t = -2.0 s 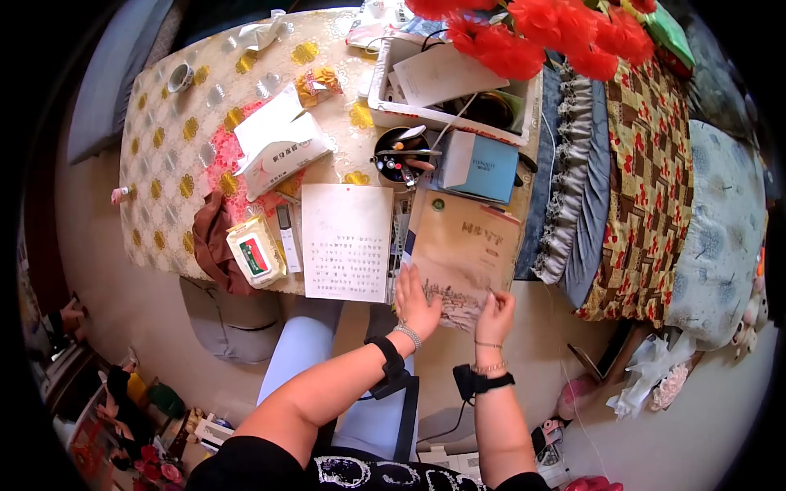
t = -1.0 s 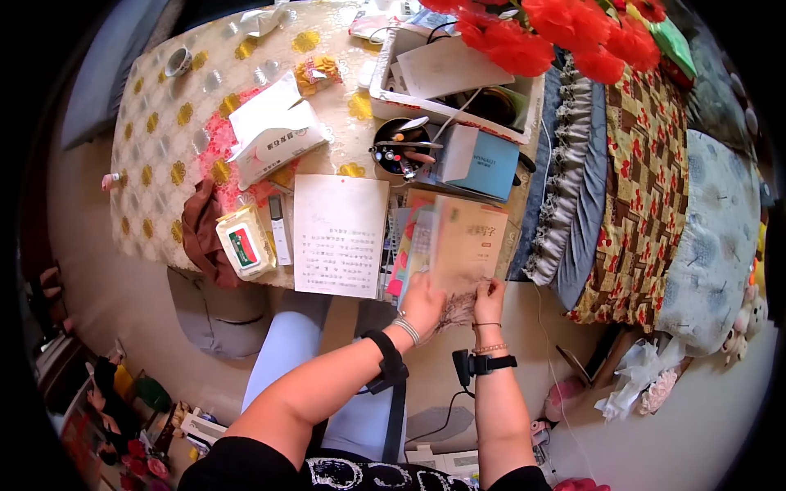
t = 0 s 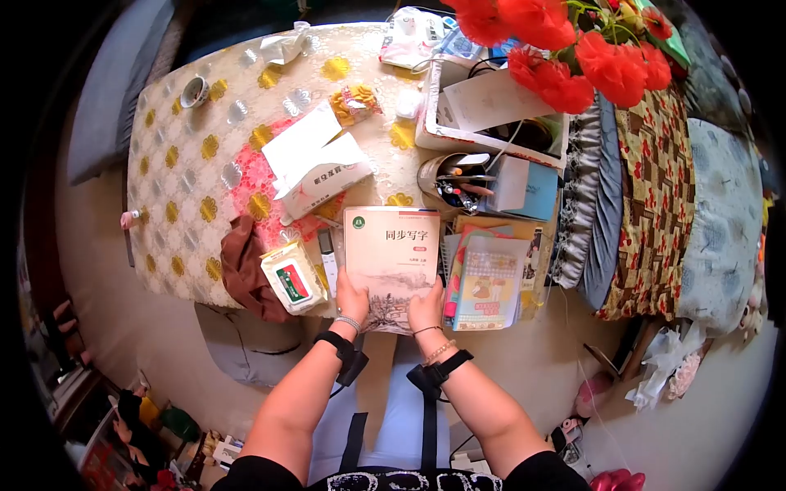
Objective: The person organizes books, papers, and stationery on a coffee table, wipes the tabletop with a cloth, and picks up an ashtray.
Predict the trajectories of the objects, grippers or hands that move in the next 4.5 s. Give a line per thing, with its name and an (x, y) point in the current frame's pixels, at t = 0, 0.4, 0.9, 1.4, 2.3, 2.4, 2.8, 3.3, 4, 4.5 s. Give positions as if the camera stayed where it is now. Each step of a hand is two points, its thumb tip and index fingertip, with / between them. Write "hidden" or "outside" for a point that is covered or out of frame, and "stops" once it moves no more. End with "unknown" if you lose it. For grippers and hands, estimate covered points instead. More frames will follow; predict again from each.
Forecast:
small cartoon notebook: (486, 288) (486, 288) (499, 291) (534, 302) (499, 293) (497, 292) (501, 289) (509, 286) stops
stack of notebooks and papers: (489, 252) (489, 252) (489, 252) (489, 252) (505, 260) (504, 258) (507, 255) (515, 252) (517, 258) (514, 252)
left hand: (364, 287)/(346, 264) (371, 296)/(349, 269) (470, 301)/(455, 277) (500, 331)/(494, 303) (474, 301)/(450, 287) (471, 302)/(445, 290) (468, 300)/(445, 286) (475, 279)/(454, 266) (503, 302)/(476, 273) (486, 296)/(459, 264)
right hand: (416, 296)/(436, 277) (415, 314)/(431, 287) (500, 289)/(511, 281) (532, 302)/(527, 296) (504, 282)/(513, 267) (503, 283)/(514, 266) (503, 274)/(514, 262) (510, 277)/(528, 263) (516, 274)/(525, 261) (517, 271)/(525, 261)

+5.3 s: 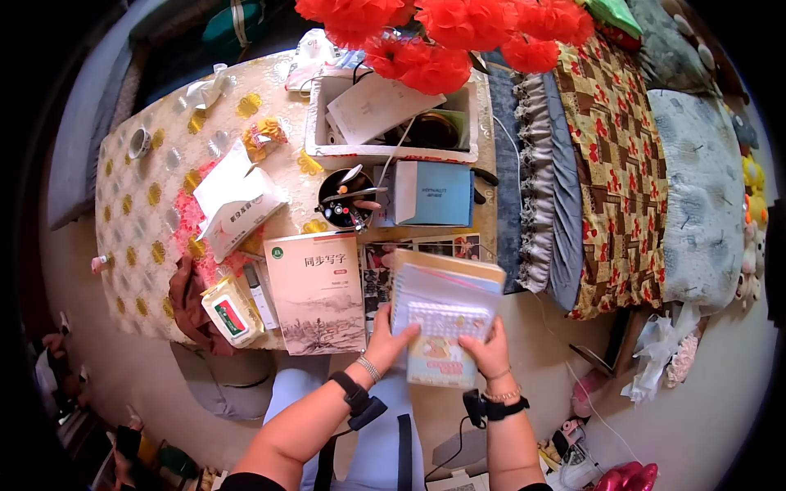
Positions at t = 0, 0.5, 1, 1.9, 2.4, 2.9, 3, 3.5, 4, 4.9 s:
small cartoon notebook: (445, 342) (453, 371) (393, 358) (310, 335) (321, 321) (325, 318) (325, 318) (322, 315) (321, 328) (317, 308)
stack of notebooks and papers: (447, 301) (456, 343) (443, 320) (296, 292) (308, 278) (309, 277) (309, 277) (302, 274) stops
left hand: (415, 324)/(386, 299) (419, 344)/(411, 314) (408, 312)/(397, 295) (286, 332)/(271, 314) (299, 313)/(281, 299) (306, 309)/(270, 295) (306, 306)/(271, 293) (289, 321)/(276, 310) (289, 323)/(281, 322) (290, 317)/(269, 309)
right hand: (460, 337)/(476, 313) (469, 355)/(488, 335) (456, 329)/(474, 310) (324, 328)/(351, 300) (332, 309)/(361, 291) (332, 301)/(368, 286) (329, 298)/(365, 286) (326, 310)/(361, 288) (330, 336)/(354, 323) (325, 308)/(361, 289)

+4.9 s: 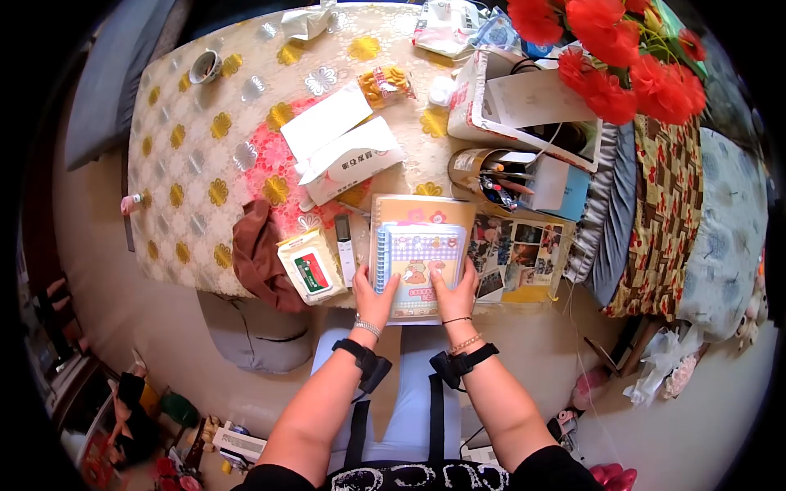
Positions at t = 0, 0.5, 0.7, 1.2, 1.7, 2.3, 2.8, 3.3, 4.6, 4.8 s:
small cartoon notebook: (424, 273) (416, 270) (417, 272) (409, 294) hidden hidden (525, 317) (522, 282) (546, 284) (543, 284)
stack of notebooks and papers: (420, 243) (415, 238) (417, 240) (411, 257) (418, 289) (381, 338) (529, 286) (524, 257) (544, 259) (536, 263)
left hand: (392, 279)/(365, 268) (407, 267)/(384, 259) (407, 268)/(381, 259) (394, 307)/(366, 275) (385, 267)/(385, 250) (390, 360)/(394, 330) (527, 323)/(502, 298) (529, 285)/(505, 265) (535, 306)/(516, 276) (384, 296)/(365, 282)
right hand: (432, 274)/(469, 259) (435, 266)/(460, 259) (435, 266)/(460, 260) (438, 307)/(465, 272) (453, 302)/(472, 272) (472, 372)/(512, 333) (564, 318)/(562, 303) (553, 282)/(555, 273) (588, 302)/(593, 290) (485, 311)/(487, 295)

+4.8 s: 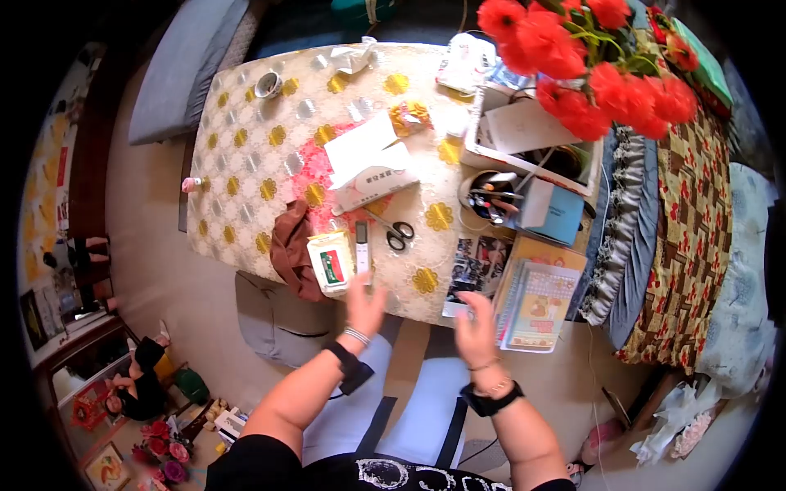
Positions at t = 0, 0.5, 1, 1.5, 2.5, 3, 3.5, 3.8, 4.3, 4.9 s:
yellow wet wipes pack: (330, 263) (332, 260) (339, 263) (381, 284) (551, 309) stops
white remote control: (362, 249) (364, 245) (440, 206) (436, 201) stops
white tissue pack: (373, 178) (373, 178) (373, 178) (373, 178) (373, 178) (373, 178) (381, 170) (385, 206) (453, 273) (470, 262)
left hand: (382, 290)/(369, 276) (336, 268)/(330, 265) (336, 269)/(321, 261) (372, 301)/(369, 276) (533, 328)/(527, 300) (332, 206)/(321, 179) (345, 189)/(349, 172) (349, 244)/(355, 219) (438, 288)/(437, 273) (456, 276)/(450, 260)
right hand: (461, 311)/(464, 296) (354, 260)/(372, 245) (425, 220)/(445, 209) (403, 296)/(417, 276) (560, 325)/(573, 311) (422, 270)/(424, 257) (379, 185)/(390, 186) (373, 232)/(391, 224) (450, 302)/(474, 290) (486, 332)/(505, 321)

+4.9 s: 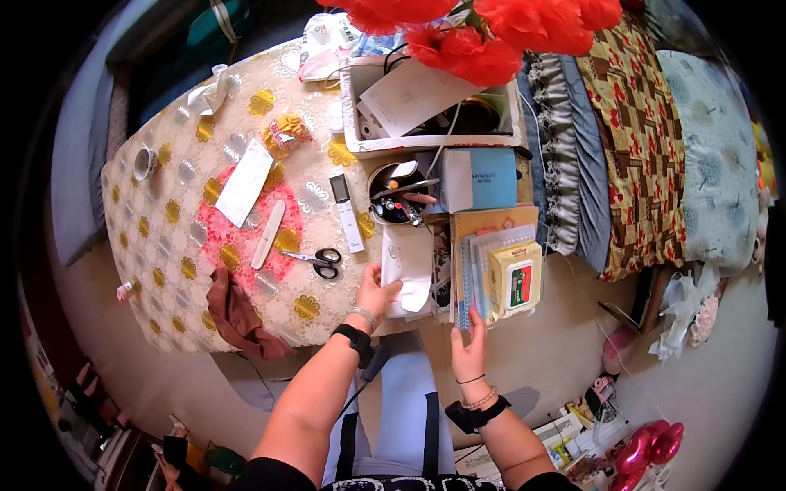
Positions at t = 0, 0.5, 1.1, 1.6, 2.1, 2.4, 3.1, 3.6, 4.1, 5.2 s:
white tissue pack: (408, 268) (431, 269) stops
black-handled scissors: (318, 260) (318, 260) (310, 260) (361, 274) hidden hidden hidden hidden hidden hidden
beige nail file: (268, 234) (268, 234) (268, 233) (268, 270) (300, 275) (353, 299) (420, 182) hidden hidden hidden
white paper slip: (244, 182) (244, 182) (244, 182) (244, 182) (244, 182) (244, 182) (244, 182) (251, 172) (267, 252) (522, 273)
left hand: (401, 283)/(389, 266) (420, 291)/(404, 274) (255, 268)/(248, 258) (257, 303)/(249, 297) (276, 308)/(270, 299) (309, 319)/(309, 304) (279, 286)/(281, 277) (242, 197)/(220, 185) (261, 289)/(264, 266) (434, 328)/(433, 325)
right hand: (455, 331)/(471, 311) (448, 323)/(463, 302) (320, 270)/(312, 251) (343, 290)/(344, 272) (417, 249)/(406, 237) (364, 294)/(361, 281) (442, 193)/(441, 172) (331, 275)/(332, 260) (283, 266)/(293, 259) (521, 300)/(542, 274)

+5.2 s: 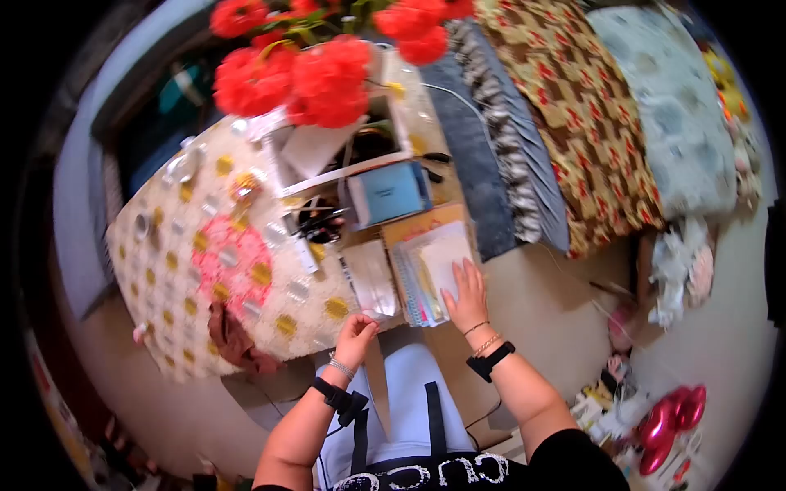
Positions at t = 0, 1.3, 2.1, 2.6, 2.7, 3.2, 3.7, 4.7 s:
brown cloth: (236, 340) (205, 273) (267, 328) (270, 258) (274, 278) (335, 346) (258, 310) (189, 349)
left hand: (376, 324)/(375, 322) (182, 316)/(164, 304) (246, 351)/(249, 345) (242, 277)/(232, 254) (249, 291)/(241, 269) (308, 354)/(311, 338) (221, 326)/(216, 313) (174, 369)/(167, 368)
right hand: (451, 290)/(464, 262) (180, 295)/(170, 288) (249, 334)/(243, 329) (251, 255)/(241, 243) (261, 272)/(253, 260) (337, 345)/(327, 337) (240, 323)/(231, 307) (159, 354)/(158, 352)

